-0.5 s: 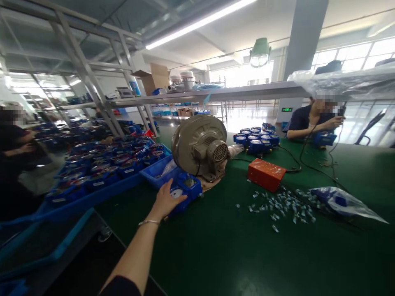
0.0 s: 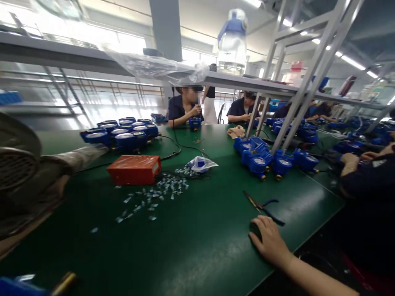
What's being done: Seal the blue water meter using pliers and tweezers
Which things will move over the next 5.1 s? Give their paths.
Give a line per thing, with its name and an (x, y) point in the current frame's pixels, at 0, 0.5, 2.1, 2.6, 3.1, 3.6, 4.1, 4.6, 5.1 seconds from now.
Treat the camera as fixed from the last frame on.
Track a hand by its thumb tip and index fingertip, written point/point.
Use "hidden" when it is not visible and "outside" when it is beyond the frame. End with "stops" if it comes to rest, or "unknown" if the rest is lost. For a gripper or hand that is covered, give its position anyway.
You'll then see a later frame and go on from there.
blue water meter: outside (181, 233) (182, 233) (190, 234) (192, 235) (192, 235) (192, 233) (192, 229) (193, 233)
blue-handled cutting pliers: (267, 209) (267, 200) (270, 222) (233, 269) (229, 265) (228, 266) (228, 267) (231, 267) (230, 263)
right hand: (252, 234)/(252, 223) (253, 209)/(247, 201) (272, 224)/(267, 219) (236, 270)/(229, 273) (233, 269)/(228, 268) (233, 270)/(227, 269) (234, 269)/(227, 272) (236, 272)/(229, 271) (235, 266)/(228, 267)

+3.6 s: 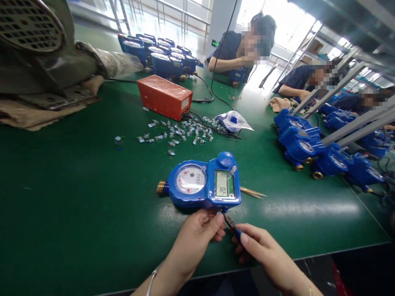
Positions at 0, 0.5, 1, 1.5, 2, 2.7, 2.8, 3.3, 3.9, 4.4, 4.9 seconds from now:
left hand: (225, 216)/(226, 221) (216, 210)/(219, 222) (219, 203)/(223, 218) (216, 210)/(220, 220) (219, 212)/(224, 218) (223, 217)/(225, 218) (226, 219)/(225, 218) (220, 220)/(222, 222) (217, 218)/(222, 220) (217, 217)/(224, 221) (221, 220)/(223, 222)

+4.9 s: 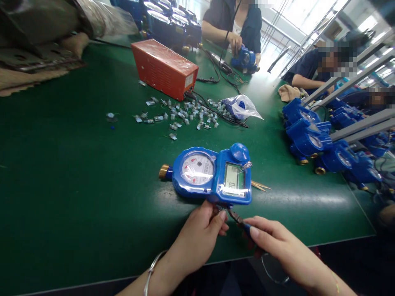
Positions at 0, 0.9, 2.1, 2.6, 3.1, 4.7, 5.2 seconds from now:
blue water meter: (212, 175) (215, 172) (214, 172) (216, 169) (214, 172) (212, 181) (204, 178)
blue-handled cutting pliers: (244, 226) (239, 231) (236, 231) (233, 243) (259, 177) (264, 188) (254, 233)
small pale-blue wire seal: (221, 210) (221, 209) (216, 206) (215, 206) (216, 217) hidden hidden
left hand: (226, 211)/(226, 212) (216, 211)/(225, 213) (219, 212)/(222, 216) (218, 211)/(220, 206) (215, 219)/(216, 214) (179, 212)/(166, 179) (221, 225)/(220, 227)
right hand: (250, 228)/(236, 225) (245, 231)/(232, 229) (229, 241)/(230, 246) (224, 257)/(229, 256) (251, 180)/(249, 171) (254, 197)/(251, 186) (243, 248)/(237, 227)

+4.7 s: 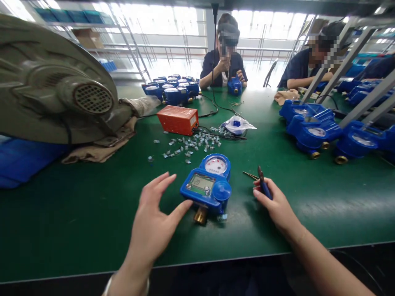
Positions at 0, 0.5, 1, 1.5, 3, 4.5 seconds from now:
blue water meter: (209, 183) (209, 184) (213, 184) (210, 184) (210, 185) (223, 189)
blue-handled cutting pliers: (264, 184) (253, 220) (246, 231) (243, 226) (241, 239) (230, 237)
small pale-blue wire seal: (223, 217) (224, 217) (219, 221) (219, 217) (212, 218) (203, 221)
left hand: (188, 205)/(178, 185) (224, 217)/(227, 220) (221, 219)/(226, 231) (223, 222)/(223, 219) (214, 221)/(217, 228) (208, 226)/(212, 232)
right hand: (254, 193)/(254, 185) (243, 232)/(239, 218) (242, 248)/(241, 244) (239, 244)/(237, 238) (239, 256)/(237, 254) (225, 254)/(225, 256)

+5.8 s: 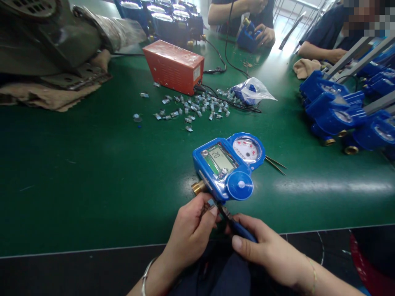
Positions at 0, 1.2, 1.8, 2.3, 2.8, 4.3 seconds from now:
blue water meter: (229, 166) (229, 169) (223, 165) (220, 166) (227, 166) (236, 164)
blue-handled cutting pliers: (237, 227) (265, 161) (281, 137) (287, 141) stops
brass-coloured tweezers: (275, 164) (275, 164) (275, 164) (265, 159) (321, 187) (280, 243)
small pale-blue wire seal: (210, 203) (206, 207) (168, 111) hidden hidden hidden
left hand: (214, 206)/(217, 213) (204, 208)/(206, 203) (169, 115)/(165, 114) (189, 192)/(194, 198) (203, 195)/(219, 198) (238, 192)/(255, 192)
right hand: (231, 239)/(229, 240) (253, 176)/(263, 157) (271, 143)/(278, 135) (272, 164)/(265, 160) (293, 195)/(294, 193) (256, 216)/(257, 213)

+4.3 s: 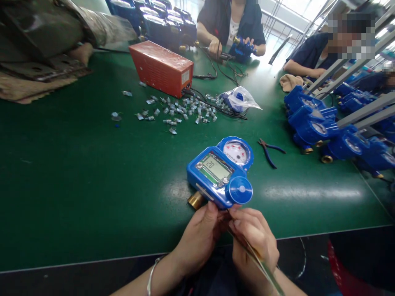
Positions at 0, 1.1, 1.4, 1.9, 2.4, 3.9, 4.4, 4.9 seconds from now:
blue water meter: (221, 171) (223, 171) (222, 170) (221, 170) (221, 171) (207, 164) (201, 170) (206, 170)
brass-coloured tweezers: (254, 257) (257, 203) (257, 202) (266, 206) (263, 207) (283, 147) (253, 179) (240, 178)
left hand: (217, 201)/(235, 202) (218, 199)/(235, 199) (216, 197)/(233, 197) (218, 197)/(233, 198) (218, 197)/(233, 198) (205, 204)/(209, 212) (210, 199)/(217, 204) (208, 199)/(217, 204)
right hand: (234, 227)/(233, 224) (239, 203)/(238, 211) (240, 202)/(238, 210) (244, 205)/(239, 205) (242, 206)/(238, 207) (257, 150)/(250, 154) (232, 179)/(227, 183) (225, 183)/(220, 189)

